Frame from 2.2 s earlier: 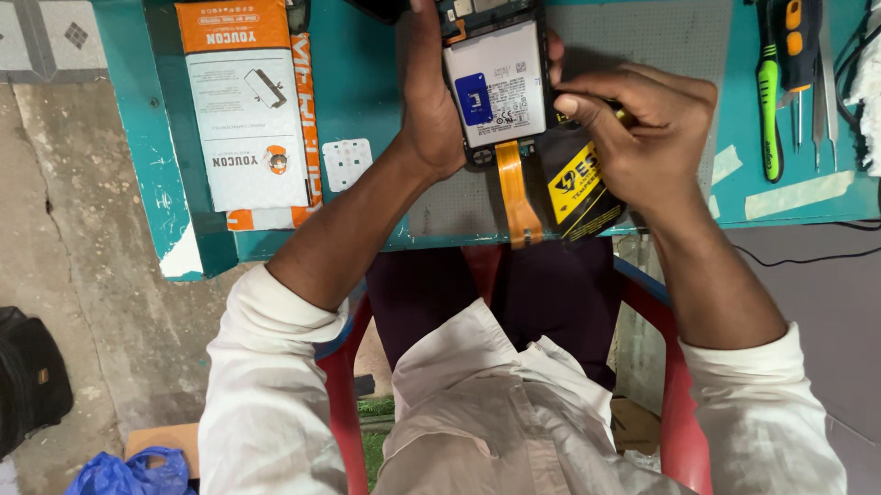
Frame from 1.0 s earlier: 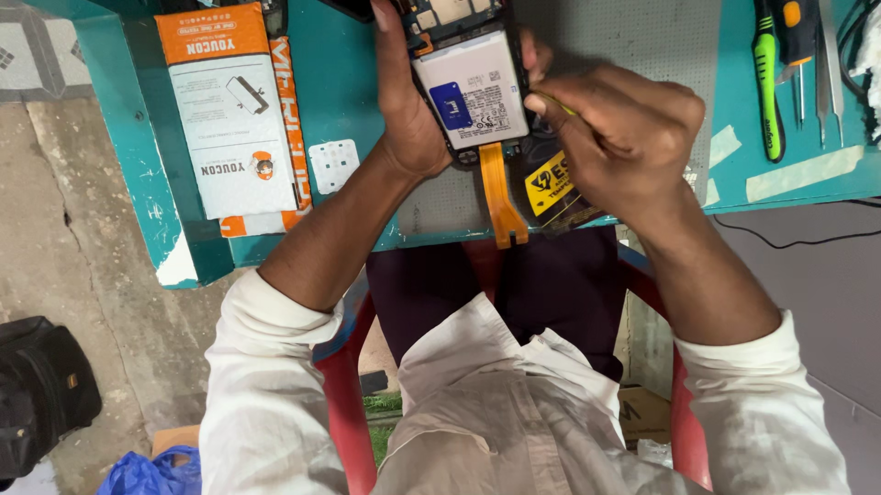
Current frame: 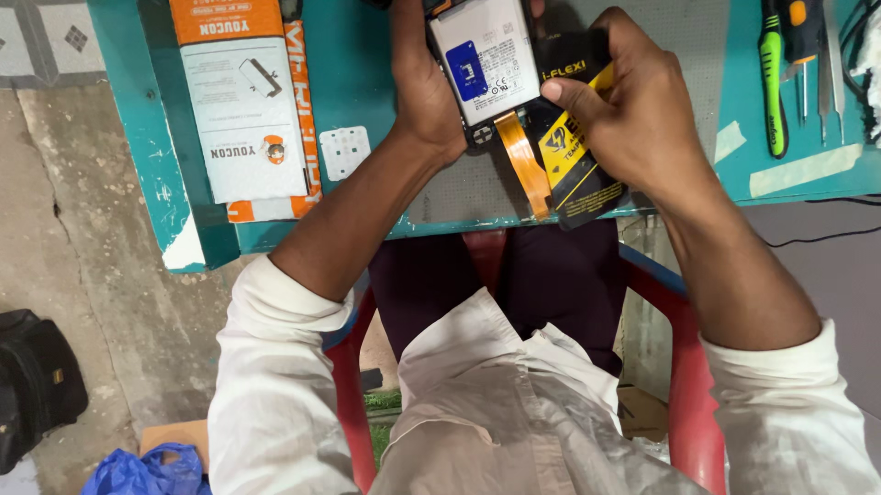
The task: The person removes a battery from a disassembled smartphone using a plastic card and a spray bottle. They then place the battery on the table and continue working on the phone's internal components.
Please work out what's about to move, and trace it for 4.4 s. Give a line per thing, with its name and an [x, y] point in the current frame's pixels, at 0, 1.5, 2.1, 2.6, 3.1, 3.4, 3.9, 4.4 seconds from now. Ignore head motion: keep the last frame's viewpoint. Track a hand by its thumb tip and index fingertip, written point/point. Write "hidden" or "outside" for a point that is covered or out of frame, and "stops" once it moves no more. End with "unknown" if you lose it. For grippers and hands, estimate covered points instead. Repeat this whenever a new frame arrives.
opened smartphone with white battery: [482, 39] [490, 52] [497, 56] [500, 53] [504, 61] [512, 66] stops
black and yellow plastic card: [578, 135] [574, 130] [587, 128] [602, 119] [612, 109] [614, 101] [624, 84] [600, 67]
left hand: outside/[518, 14] [419, 3]/[535, 17] [440, 29]/[535, 39] [433, 16]/[542, 31] [428, 15]/[548, 23] [449, 21]/[554, 43] [438, 20]/[552, 38] [452, 28]/[556, 76]
right hand: [550, 85]/[575, 69] [551, 58]/[560, 65] [542, 58]/[557, 44] [538, 58]/[572, 34] [571, 40]/[589, 43] [572, 36]/[578, 37] [579, 48]/[589, 27] [619, 8]/[586, 20]

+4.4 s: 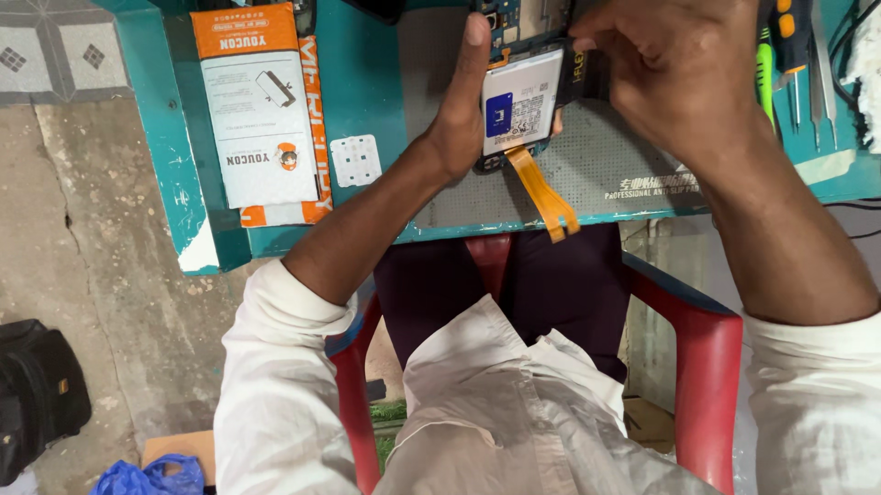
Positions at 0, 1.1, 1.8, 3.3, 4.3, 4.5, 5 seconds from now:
opened smartphone with white battery: [524, 77] [505, 58] [488, 54] [481, 35] [489, 26] [501, 92] [506, 119]
black and yellow plastic card: [606, 80] [622, 100] [602, 124] [584, 90] [592, 128] [589, 176] [584, 195]
left hand: [465, 42]/[562, 89] [444, 2]/[533, 26] [423, 4]/[525, 27] outside [432, 33]/[501, 8] [515, 120]/[514, 81] [545, 214]/[526, 111]
right hand: [623, 25]/[593, 36] [582, 35]/[579, 28] [584, 83]/[593, 77] [557, 30]/[559, 26] [560, 70]/[564, 47] [567, 120]/[574, 97] [566, 142]/[565, 126]

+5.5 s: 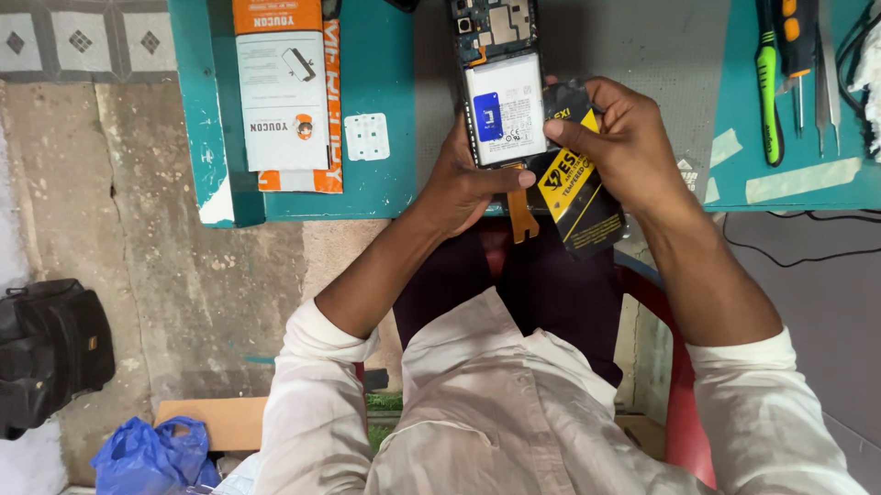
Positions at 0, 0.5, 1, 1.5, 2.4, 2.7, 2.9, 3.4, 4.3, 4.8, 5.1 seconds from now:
opened smartphone with white battery: [502, 85] [498, 82] [504, 79] [488, 77] [497, 84] [493, 85] [491, 86] [489, 86] [508, 98] [520, 98] [531, 105]
black and yellow plastic card: [575, 173] [560, 174] [566, 163] [546, 162] [557, 169] [552, 172] [548, 171] [535, 170] [561, 168] [579, 164] [594, 156]
left hand: [533, 183]/[520, 81] [511, 152]/[519, 84] [440, 78]/[533, 63] [425, 75]/[516, 66] [437, 82]/[521, 69] [435, 85]/[513, 78] [434, 87]/[513, 73] [429, 84]/[515, 76] [446, 99]/[552, 96] [464, 112]/[526, 93] [475, 116]/[539, 120]
right hand: [548, 126]/[551, 105] [546, 119]/[552, 113] [557, 108]/[561, 95] [542, 96]/[552, 83] [572, 104]/[580, 104] [559, 105]/[577, 117] [557, 105]/[573, 117] [551, 105]/[565, 120] [574, 118]/[586, 129] [579, 111]/[594, 115] [585, 102]/[599, 104]

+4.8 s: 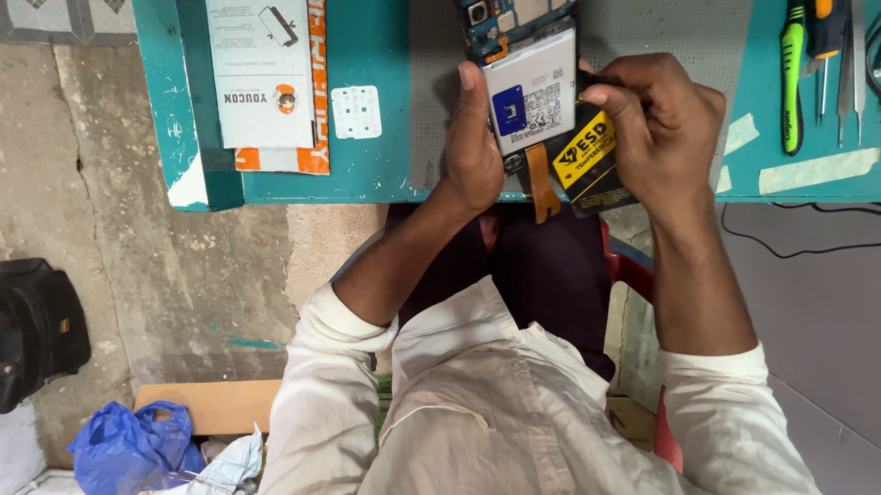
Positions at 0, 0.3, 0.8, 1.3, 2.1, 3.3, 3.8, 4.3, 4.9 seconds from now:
opened smartphone with white battery: [527, 71] [540, 79] [532, 76] [536, 82] [528, 70] [528, 56] [517, 66] [515, 67] [511, 59]
black and yellow plastic card: [589, 147] [607, 140] [621, 131] [625, 117] [614, 121] [617, 94] [595, 57] [594, 75] [607, 123]
left hand: [466, 85]/[533, 66] [479, 90]/[547, 97] [473, 84]/[539, 85] [476, 93]/[539, 85] [466, 70]/[538, 61] [454, 35]/[555, 32] [430, 33]/[531, 6] [427, 37]/[531, 14] [422, 20]/[520, 10]
right hand: [593, 88]/[609, 93] [600, 78]/[616, 81] [603, 83]/[617, 53] [640, 61]/[616, 60] [590, 68]/[598, 52] [555, 63]/[571, 27] [525, 100]/[561, 28] [523, 100]/[557, 35] [576, 61]/[580, 46]

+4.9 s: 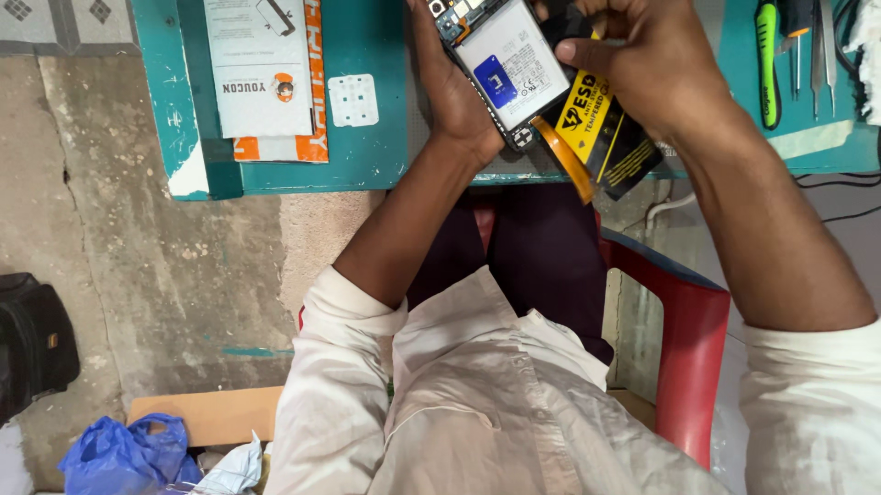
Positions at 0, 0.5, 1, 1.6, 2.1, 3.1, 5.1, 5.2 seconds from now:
opened smartphone with white battery: [500, 47] [491, 47] [488, 54] [490, 58] [490, 63] [495, 71] [477, 53] [482, 45]
black and yellow plastic card: [595, 107] [575, 121] [562, 133] [564, 127] [560, 133] [548, 144] [566, 140] [568, 134]
left hand: [411, 9]/outside [410, 15]/[501, 5] [412, 18]/[511, 20] [413, 22]/[515, 29] [423, 25]/[517, 39] [431, 32]/[503, 51] [380, 27]/outside [379, 25]/outside
right hand: [563, 48]/[566, 32] [564, 63]/[562, 41] [553, 99]/[550, 71] [557, 95]/[545, 66] [554, 103]/[541, 76] [541, 113]/[541, 58] unknown

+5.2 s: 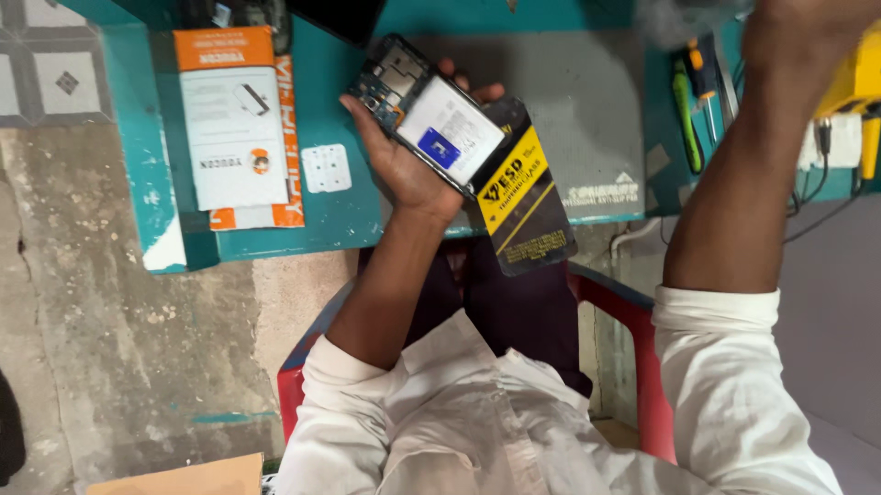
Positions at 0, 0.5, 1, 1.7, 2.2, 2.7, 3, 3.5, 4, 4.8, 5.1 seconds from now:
opened smartphone with white battery: [432, 117] [424, 111] [418, 114] [418, 112] [417, 111] [417, 110] [411, 112] [417, 115] [413, 111] [407, 112] [402, 109]
black and yellow plastic card: [518, 186] [497, 171] [485, 167] [488, 150] [489, 148] [485, 155] [501, 166] [509, 175] [507, 174] [497, 164] [489, 177]
clear spray bottle: [684, 16] [552, 247] [535, 255] [521, 252] [518, 247] [520, 247] [569, 221] hidden hidden hidden hidden
left hand: [340, 107]/[423, 66] [333, 100]/[418, 71] [328, 104]/[422, 84] [328, 108]/[417, 72] [326, 109]/[417, 75] [324, 107]/[418, 77] [318, 108]/[412, 76] [326, 111]/[403, 61] [320, 105]/[404, 58] [314, 119]/[412, 75] [310, 117]/[389, 79]
right hand: [682, 10]/outside [506, 248]/[504, 133] [488, 241]/[497, 135] [481, 233]/[486, 137] [477, 229]/[488, 131] [476, 232]/[485, 133] [541, 201]/[591, 93] unknown

